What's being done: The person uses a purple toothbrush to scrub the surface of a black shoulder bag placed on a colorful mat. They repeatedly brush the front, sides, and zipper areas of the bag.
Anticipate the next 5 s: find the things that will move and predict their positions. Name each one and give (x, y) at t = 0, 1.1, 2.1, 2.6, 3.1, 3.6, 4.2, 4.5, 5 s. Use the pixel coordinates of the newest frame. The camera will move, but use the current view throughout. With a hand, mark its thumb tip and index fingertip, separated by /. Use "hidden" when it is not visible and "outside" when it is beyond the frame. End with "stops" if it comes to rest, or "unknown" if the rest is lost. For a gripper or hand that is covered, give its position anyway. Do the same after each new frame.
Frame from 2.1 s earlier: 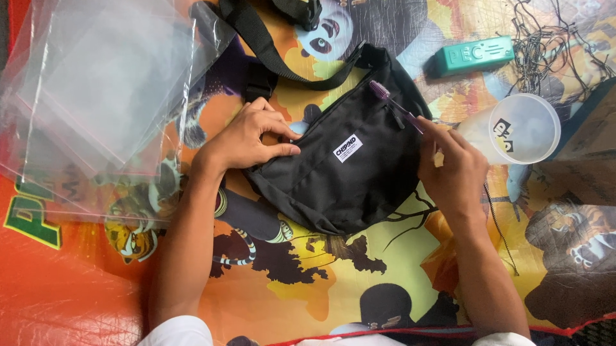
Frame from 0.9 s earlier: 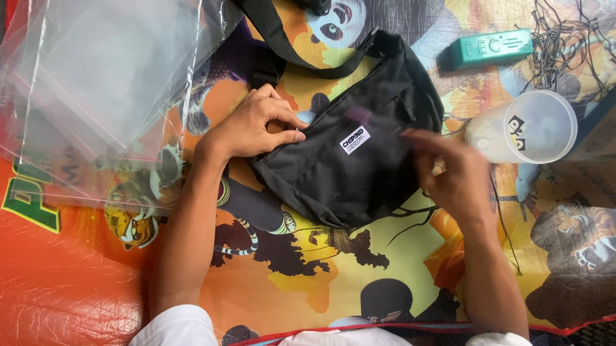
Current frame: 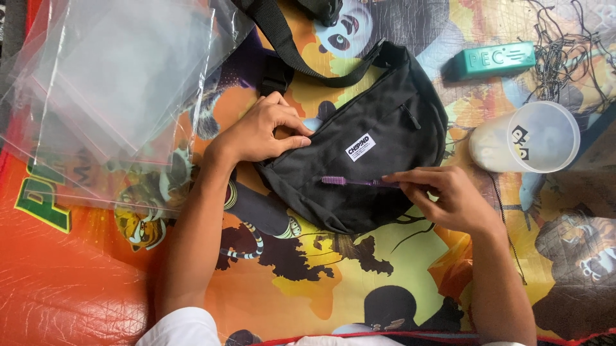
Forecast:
black shoulder bag: (363, 154) (327, 116) (384, 150) (374, 180) (385, 173) (390, 167) (379, 136) (350, 98) (357, 98)
purple toothbrush: (371, 183) (420, 126) (409, 125) (363, 150) (361, 145) (398, 125) (411, 122) (436, 122) (429, 127)
left hand: (304, 141)/(303, 140) (328, 128)/(327, 89) (352, 203)/(343, 185) (321, 120)/(322, 97) (309, 118)/(300, 126) (313, 123)/(303, 124) (291, 103)/(286, 109) (260, 82)/(255, 99) (270, 93)/(260, 95)
right hand: (411, 185)/(390, 178) (450, 148)/(440, 136) (433, 156)/(421, 135) (386, 174)/(373, 155) (388, 172)/(373, 152) (421, 155)/(409, 133) (433, 154)/(419, 131) (455, 149)/(446, 129) (445, 155)/(436, 132)

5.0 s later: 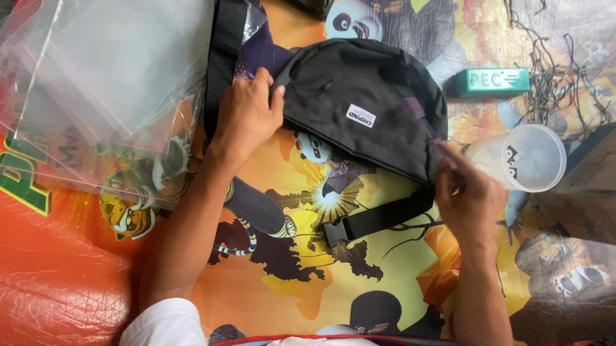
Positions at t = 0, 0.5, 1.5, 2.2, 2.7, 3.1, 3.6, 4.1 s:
black shoulder bag: (366, 104) (378, 146) (430, 109) (403, 117) (384, 123) (365, 140) (347, 167) (346, 132)
purple toothbrush: (432, 139) (383, 150) (530, 153) (511, 142) (475, 134) (412, 164) (398, 158) (433, 141)
left hand: (280, 90)/(270, 91) (334, 119)/(319, 100) (364, 161)/(377, 129) (284, 151)/(318, 132) (307, 183)/(330, 119) (308, 175)/(316, 149) (295, 205)/(293, 176) (298, 151)/(280, 124)
right hand: (445, 168)/(439, 145) (403, 176)/(392, 159) (466, 176)/(455, 171) (431, 166)/(457, 169) (412, 169)/(432, 171) (423, 185)/(430, 177) (422, 169)/(416, 164) (448, 157)/(447, 150)

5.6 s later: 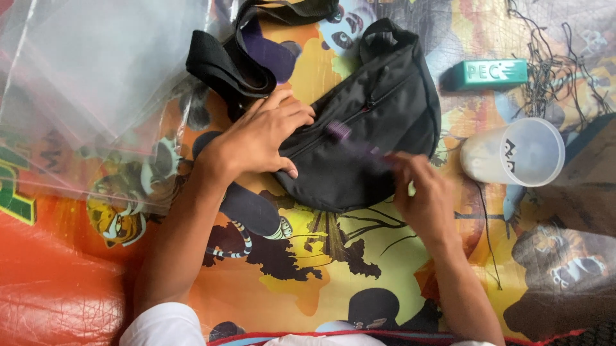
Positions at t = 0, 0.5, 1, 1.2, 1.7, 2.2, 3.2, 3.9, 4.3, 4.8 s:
black shoulder bag: (364, 135) (366, 133) (364, 134) (363, 131) (362, 133) (364, 144) (325, 129) (321, 142) (334, 162) (330, 144)
purple toothbrush: (373, 154) (394, 126) (387, 136) (364, 166) (388, 143) (371, 144) (368, 176) (401, 143) (439, 129) (422, 142)
left hand: (295, 177)/(309, 126) (299, 186)/(319, 96) (305, 186)/(312, 94) (308, 181)/(304, 96) (292, 146)/(290, 136) (291, 169)/(286, 157) (339, 128)/(356, 97) (324, 119)/(324, 123) (338, 142)/(333, 136) (332, 132)/(323, 114)
right hand: (399, 169)/(387, 163) (417, 153)/(401, 137) (409, 155)/(394, 148) (386, 179)/(381, 175) (417, 166)/(402, 151) (400, 165)/(384, 152) (392, 191)/(375, 183) (432, 165)/(412, 156) (458, 151)/(453, 141) (447, 163)/(436, 164)

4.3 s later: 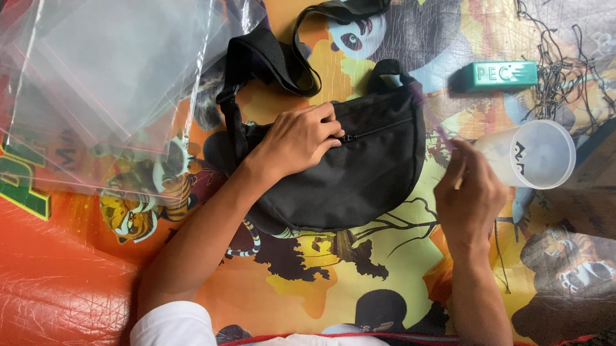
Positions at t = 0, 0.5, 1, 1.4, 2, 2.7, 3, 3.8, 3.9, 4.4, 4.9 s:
black shoulder bag: (335, 161) (331, 143) (335, 105) (333, 106) (334, 98) (336, 96) (336, 95) (342, 103) (347, 102) (352, 122) (369, 105)
purple toothbrush: (440, 130) (423, 143) (391, 154) (393, 159) (428, 135) (399, 145) (407, 141) (389, 156) (386, 159) (436, 151) (440, 156)
left hand: (339, 142)/(334, 136) (333, 131)/(325, 113) (345, 156)/(325, 82) (346, 155)/(327, 84) (342, 164)/(351, 145) (323, 116)/(333, 127) (327, 120)/(337, 128) (334, 133)/(342, 142) (340, 131)/(346, 140) (384, 194)/(350, 163) (392, 189)/(378, 111)
right hand: (458, 151)/(454, 142) (447, 163)/(436, 165) (414, 169)/(410, 167) (417, 175)/(409, 169) (455, 161)/(445, 153) (429, 163)/(416, 152) (439, 156)/(425, 146) (400, 169)/(399, 156) (390, 173)/(392, 164) (419, 171)/(411, 178) (413, 189)/(402, 190)

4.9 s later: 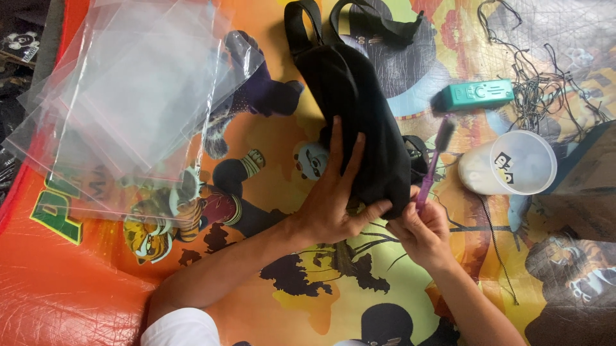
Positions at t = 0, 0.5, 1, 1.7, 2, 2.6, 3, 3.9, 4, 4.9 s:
black shoulder bag: (361, 130) (345, 107) (344, 118) (328, 193) (331, 171) (352, 160) (358, 163) (340, 112) (339, 111) (347, 117)
purple toothbrush: (432, 171) (458, 153) (401, 189) (380, 179) (416, 158) (385, 177) (402, 162) (320, 113) (330, 106) (314, 112)
left hand: (386, 203)/(363, 134) (335, 158)/(336, 176) (317, 132)/(320, 111) (299, 165)/(316, 128) (308, 143)/(306, 105) (302, 140)/(309, 108) (302, 159)/(295, 113) (289, 120)/(270, 87) (288, 124)/(268, 87) (275, 118)/(276, 95)
right hand: (410, 204)/(400, 206) (400, 190)/(431, 195) (382, 196)/(401, 193) (405, 189)/(403, 193) (437, 172)/(436, 169) (406, 190)/(402, 190) (425, 176)/(413, 170) (335, 124)/(334, 117) (344, 115)/(341, 108) (338, 128)/(327, 117)

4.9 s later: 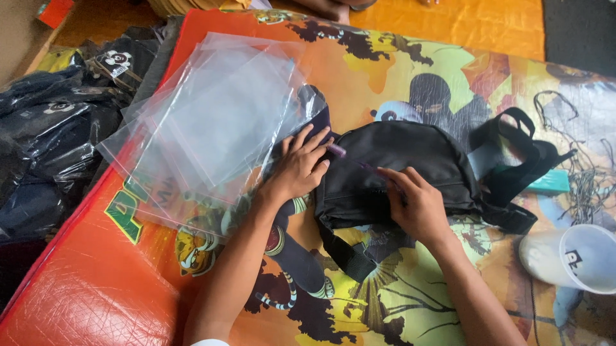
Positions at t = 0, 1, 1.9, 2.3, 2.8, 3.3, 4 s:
black shoulder bag: (397, 175) (392, 165) (391, 165) (393, 168) (398, 187) (391, 174) (383, 190)
purple toothbrush: (368, 166) (369, 178) (379, 169) (385, 166) (415, 156) (380, 165) (409, 179)
left hand: (328, 163)/(332, 144) (320, 150)/(321, 147) (320, 156)/(325, 160) (320, 159)/(324, 164) (332, 177)/(322, 184) (334, 146)/(333, 144) (334, 153)/(319, 170)
right hand: (388, 185)/(380, 172) (393, 192)/(381, 183) (399, 184)/(391, 181) (404, 182)/(395, 172) (426, 170)/(419, 158) (404, 182)/(393, 170) (417, 178)/(409, 165)

